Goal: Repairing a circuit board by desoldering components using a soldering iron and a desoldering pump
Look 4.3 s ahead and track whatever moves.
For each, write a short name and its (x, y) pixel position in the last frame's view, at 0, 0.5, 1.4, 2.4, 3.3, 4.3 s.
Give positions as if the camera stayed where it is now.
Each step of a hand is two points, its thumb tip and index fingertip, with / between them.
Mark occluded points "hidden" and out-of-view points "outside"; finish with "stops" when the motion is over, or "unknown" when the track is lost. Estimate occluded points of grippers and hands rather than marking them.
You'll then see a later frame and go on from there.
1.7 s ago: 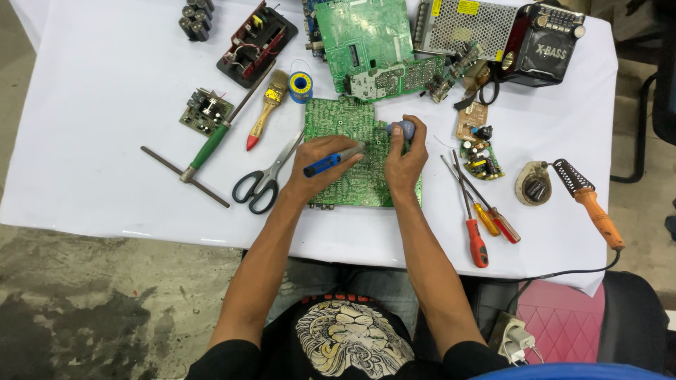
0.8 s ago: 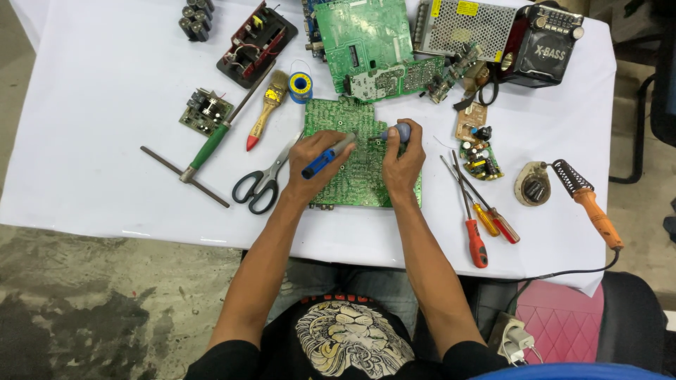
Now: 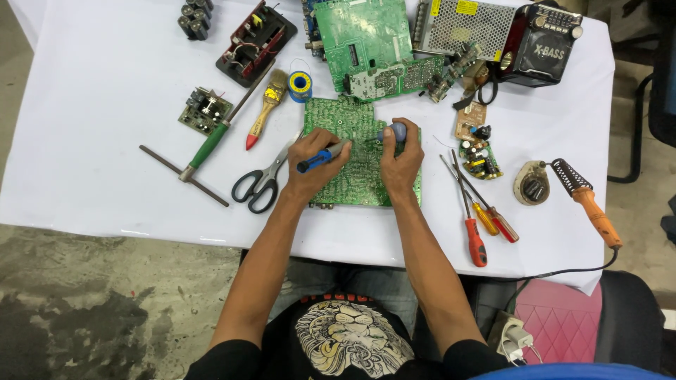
blue and grey desoldering pump: (323, 156) (326, 160) (326, 148) (298, 147) (303, 158) (305, 159)
soldering iron with grey-blue handle: (394, 132) (396, 132) (396, 131) (381, 134) (366, 145) (374, 143)
left hand: (347, 141)/(338, 145) (352, 147)/(340, 148) (355, 145)/(349, 136) (334, 144)/(324, 138) (334, 146)/(328, 144) (339, 153)/(329, 151)
right hand: (390, 129)/(395, 120) (392, 129)/(398, 119) (390, 130)/(402, 116) (374, 137)/(383, 119) (361, 150)/(369, 130) (371, 146)/(377, 129)

